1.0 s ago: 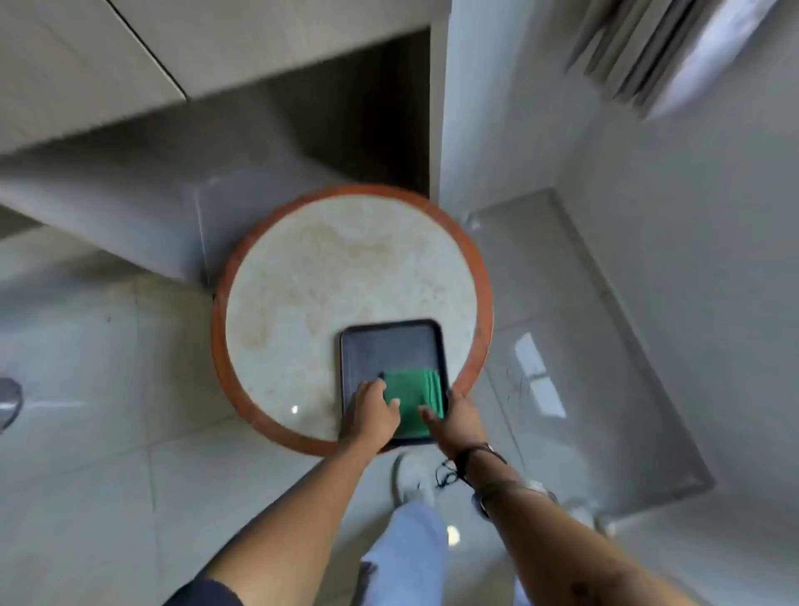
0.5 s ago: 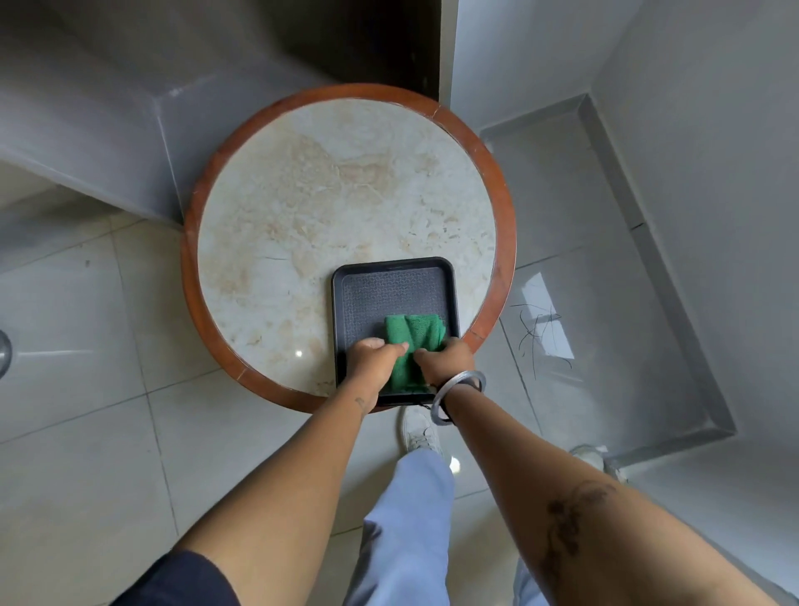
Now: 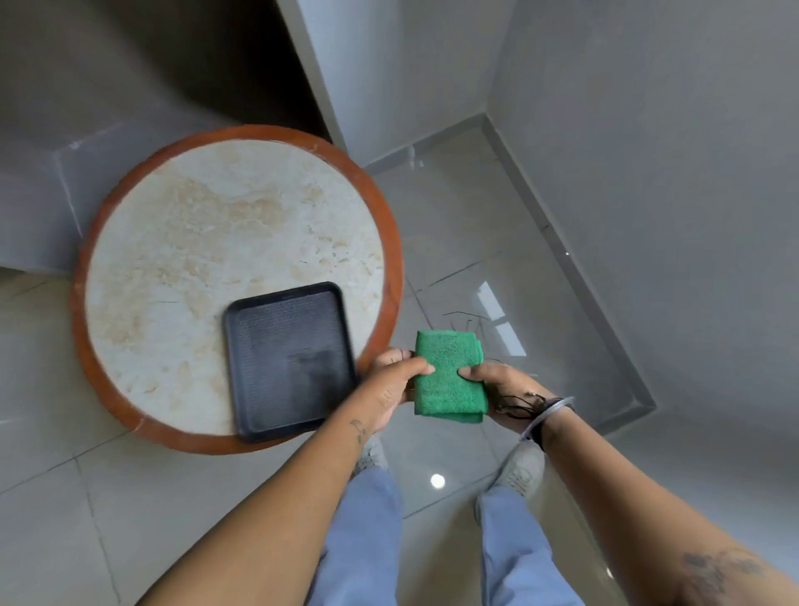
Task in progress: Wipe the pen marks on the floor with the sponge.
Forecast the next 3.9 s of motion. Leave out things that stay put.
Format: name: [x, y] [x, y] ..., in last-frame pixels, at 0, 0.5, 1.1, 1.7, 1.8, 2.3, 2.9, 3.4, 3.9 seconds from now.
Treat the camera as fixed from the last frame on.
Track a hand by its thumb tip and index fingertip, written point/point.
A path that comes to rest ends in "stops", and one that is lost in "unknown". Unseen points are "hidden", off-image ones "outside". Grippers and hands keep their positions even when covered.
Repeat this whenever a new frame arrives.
green sponge: [449, 375] [516, 349] [484, 374] [488, 367] [474, 385] [462, 373] [469, 371] [452, 319] [497, 385]
left hand: [431, 372]/[425, 365] [453, 379]/[433, 344] [437, 391]/[427, 337] [441, 390]/[428, 335] [440, 390]/[427, 334] [440, 387]/[429, 333] [439, 387]/[428, 333] [439, 387]/[428, 333] [426, 385]/[427, 334]
right hand: [459, 379]/[445, 370] [519, 369]/[519, 361] [459, 397]/[470, 373] [470, 396]/[477, 372] [473, 415]/[467, 393] [465, 399]/[458, 376] [478, 396]/[468, 376] [450, 340]/[445, 321] [494, 411]/[489, 385]

